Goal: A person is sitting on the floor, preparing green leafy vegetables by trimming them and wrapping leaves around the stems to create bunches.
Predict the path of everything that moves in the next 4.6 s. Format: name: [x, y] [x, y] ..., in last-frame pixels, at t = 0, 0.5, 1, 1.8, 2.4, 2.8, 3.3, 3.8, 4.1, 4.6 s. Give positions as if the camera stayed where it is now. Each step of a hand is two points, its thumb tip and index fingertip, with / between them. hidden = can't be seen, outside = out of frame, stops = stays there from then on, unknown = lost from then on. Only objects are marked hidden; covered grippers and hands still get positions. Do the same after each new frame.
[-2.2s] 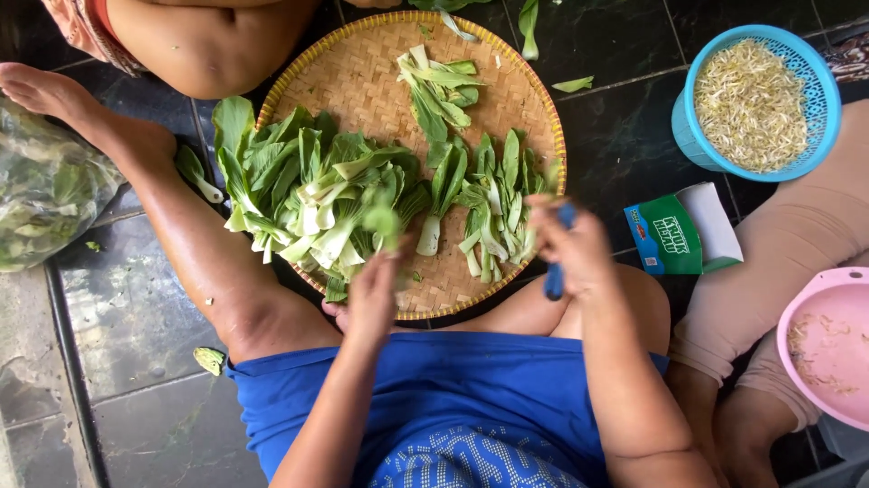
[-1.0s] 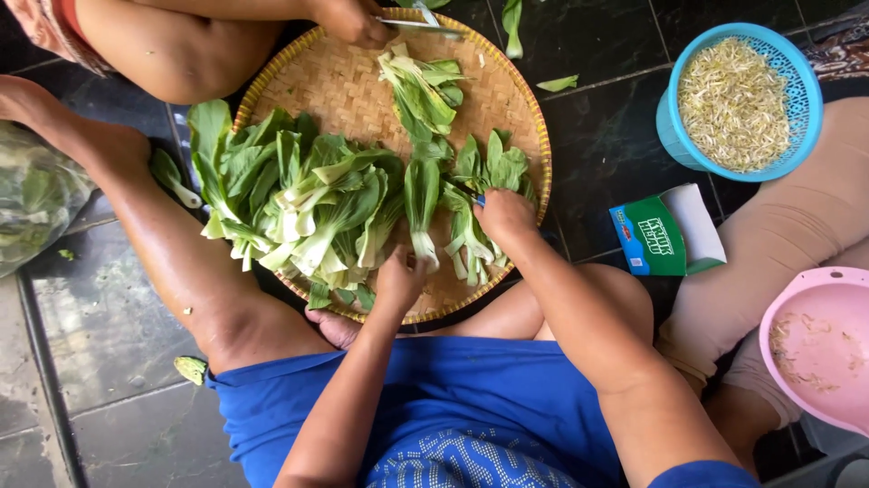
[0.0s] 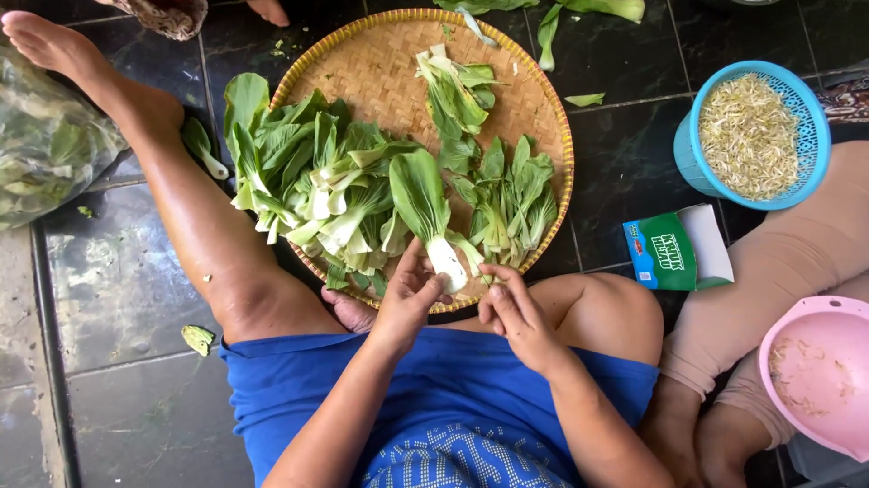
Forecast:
small knife with blue handle: [485, 281] [470, 295] [470, 295] hidden hidden hidden [456, 308] [455, 308] [457, 305] [464, 313]
broad bok choy leaf with white stem: [428, 220] [418, 219] [426, 222] [442, 246] [460, 257] [453, 250] [454, 254] [439, 248] [438, 252] [454, 267]
left hand: [441, 280]/[419, 236] [440, 275]/[412, 235] [442, 278]/[416, 237] [452, 295]/[432, 245] [463, 313]/[448, 253] [468, 320]/[441, 249] [430, 274]/[438, 277] [436, 276]/[430, 273] [443, 278]/[433, 276] [444, 292]/[446, 257]
right hand: [497, 289]/[478, 271] [481, 307]/[464, 279] [480, 306]/[465, 278] [474, 304]/[460, 272] [476, 300]/[460, 261] [481, 305]/[465, 267] [481, 313]/[464, 274] [472, 310]/[461, 267] [469, 300]/[461, 266] [474, 303]/[466, 263]

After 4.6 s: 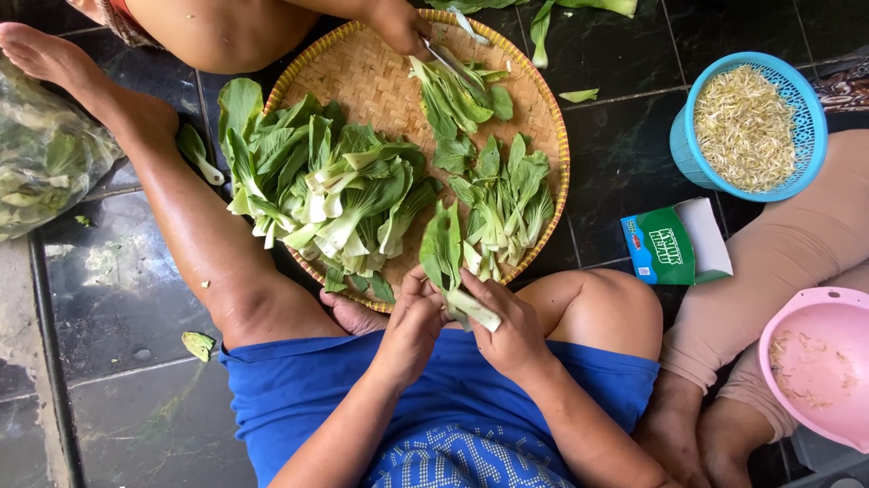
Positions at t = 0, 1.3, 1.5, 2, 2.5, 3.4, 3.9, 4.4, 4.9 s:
small knife with blue handle: [459, 313] hidden hidden hidden [458, 284] [488, 271] [498, 250] [515, 249] [529, 249]
broad bok choy leaf with white stem: [448, 267] [438, 262] [432, 261] [458, 261] [459, 267] [451, 275] [453, 282] [422, 264] [498, 208]
left hand: [438, 293]/[440, 257] [434, 309]/[432, 263] [432, 310]/[418, 263] [443, 320]/[418, 257] [438, 330]/[435, 270] [440, 337]/[450, 288] [435, 342]/[447, 294] [431, 296]/[413, 254] [463, 256]/[457, 220]
right hand: [469, 302]/[460, 263] [462, 306]/[469, 256] [460, 309]/[466, 260] [455, 313]/[454, 283] [466, 300]/[472, 265] [477, 277]/[483, 244] [486, 251]/[495, 217] [489, 251]/[520, 227] [502, 236]/[506, 228]

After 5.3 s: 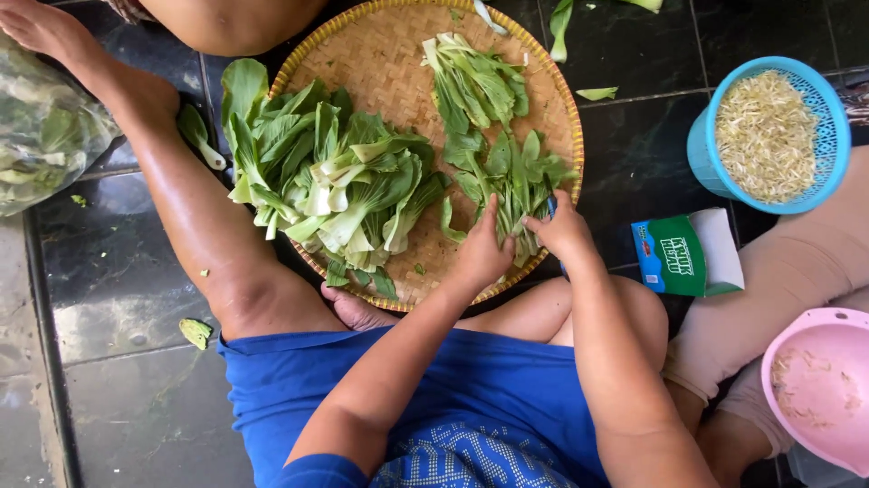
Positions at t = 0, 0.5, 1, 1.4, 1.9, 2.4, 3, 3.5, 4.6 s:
small knife with blue handle: [550, 206] [545, 204] [541, 248] [468, 279] [451, 289] [450, 298] [452, 313] [454, 326] [439, 310]
slender bok choy leaf: hidden [326, 135] [361, 117] [400, 208] [407, 227] [420, 244] [447, 269] [444, 282] [453, 298]
left hand: [511, 237]/[492, 197] [371, 164]/[357, 149] [373, 166]/[370, 161] [415, 249]/[412, 230] [422, 267]/[394, 228] [431, 285]/[411, 240] [453, 325]/[432, 262] [425, 292]/[439, 262] [433, 284]/[438, 260]
right hand: [529, 223]/[557, 197] [539, 210]/[545, 188] [526, 218]/[521, 235] [471, 288]/[454, 255] [458, 301]/[444, 265] [453, 297]/[438, 260] [454, 296]/[457, 259] [457, 300]/[442, 263] [444, 303]/[440, 258]

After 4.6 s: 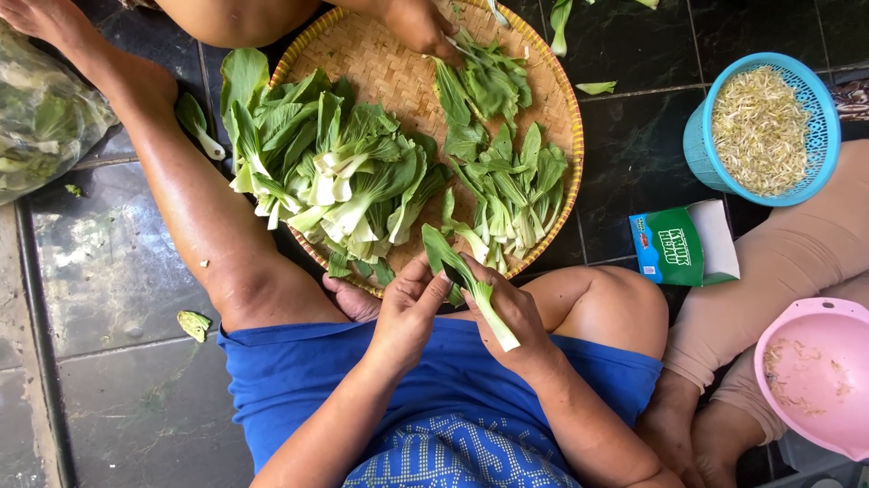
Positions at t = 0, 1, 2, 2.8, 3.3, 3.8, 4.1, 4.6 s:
small knife with blue handle: [456, 296] [459, 307] [488, 260] [580, 184] [577, 187] [557, 195] [524, 218] [458, 283]
slender bok choy leaf: [470, 285] [466, 292] [445, 272] [517, 202] hidden hidden hidden hidden
bok choy leaf with thick pale stem: hidden hidden hidden hidden [357, 153] [350, 143] [355, 144] [417, 198]
left hand: [450, 271]/[455, 247] [459, 292]/[467, 269] [445, 298]/[447, 325] [539, 201]/[502, 191] [347, 174]/[329, 165] [348, 179]/[326, 176] [346, 185]/[334, 168] [424, 249]/[411, 219]
right hand: [462, 289]/[458, 244] [467, 290]/[456, 254] [482, 272]/[489, 224] [582, 183]/[591, 165] [572, 190]/[579, 171] [546, 199]/[549, 177] [512, 216]/[508, 191] [462, 294]/[452, 254]

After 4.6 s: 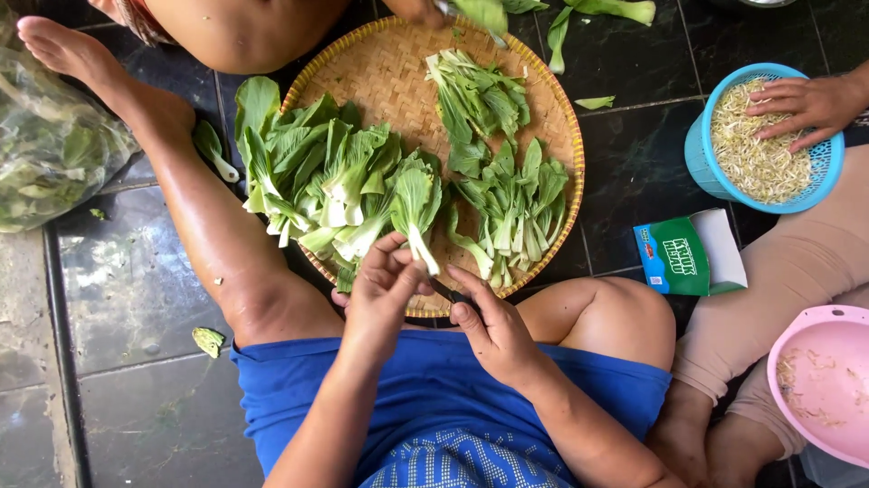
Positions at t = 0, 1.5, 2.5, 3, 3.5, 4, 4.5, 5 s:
small knife with blue handle: [455, 297] [463, 303] [459, 302] [485, 293] [460, 303] [464, 303] [468, 298] [468, 296]
bok choy leaf with thick pale stem: [414, 217] [417, 250] [423, 284] [407, 284] [427, 286] [438, 289] [445, 296] [448, 299]
left hand: [422, 265]/[410, 237] [409, 270]/[418, 245] [433, 287]/[411, 294] [419, 292]/[408, 283] [431, 284]/[413, 291] [436, 291]/[422, 300] [446, 301]/[441, 266] [457, 309]/[462, 263]
right hand: [459, 308]/[448, 269] [479, 311]/[450, 279] [467, 319]/[461, 279] [500, 309]/[485, 270] [466, 320]/[460, 279] [469, 315]/[468, 273] [472, 311]/[488, 262] [475, 308]/[487, 261]

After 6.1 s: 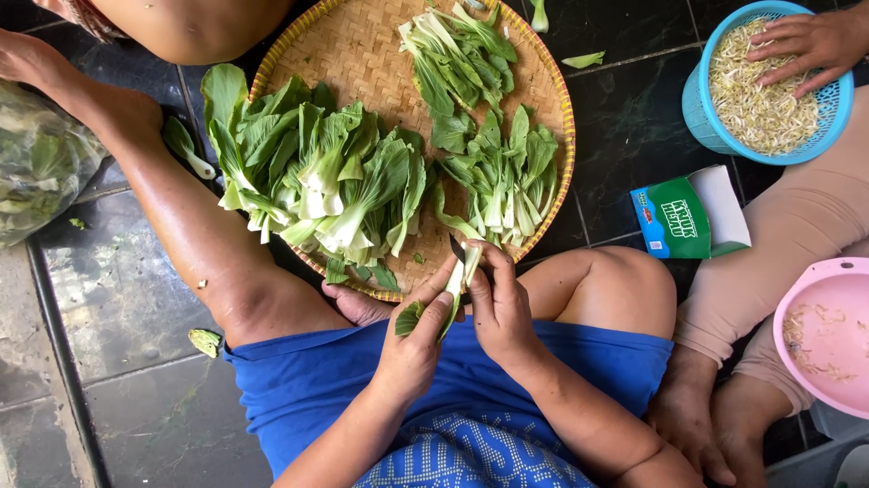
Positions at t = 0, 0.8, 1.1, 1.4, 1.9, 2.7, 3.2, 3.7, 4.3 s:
small knife with blue handle: [467, 262] [569, 234] [516, 219] [489, 233] [508, 220] [532, 226] [463, 278] [450, 285] [447, 287]
bok choy leaf with thick pale stem: [445, 291] [504, 173] hidden hidden hidden hidden hidden hidden hidden
small pale stem scrap: hidden hidden [505, 203] [436, 216] hidden hidden hidden hidden hidden
round bok choy leaf with white stem: hidden hidden hidden hidden hidden [357, 212] [405, 200] [397, 211] [409, 218]
left hand: [447, 296]/[452, 252] [511, 189]/[493, 132] [507, 224]/[490, 215] [435, 235]/[430, 230] outside [364, 233]/[352, 226] [423, 254]/[411, 228] [420, 261]/[384, 221] [427, 273]/[394, 225]
right hand: [481, 272]/[476, 237] [581, 197]/[573, 181] [513, 217]/[516, 186] [479, 241]/[497, 196] [503, 230]/[520, 190] [519, 226]/[524, 195] [473, 294]/[456, 259] [462, 304]/[446, 267] [461, 300]/[443, 265]

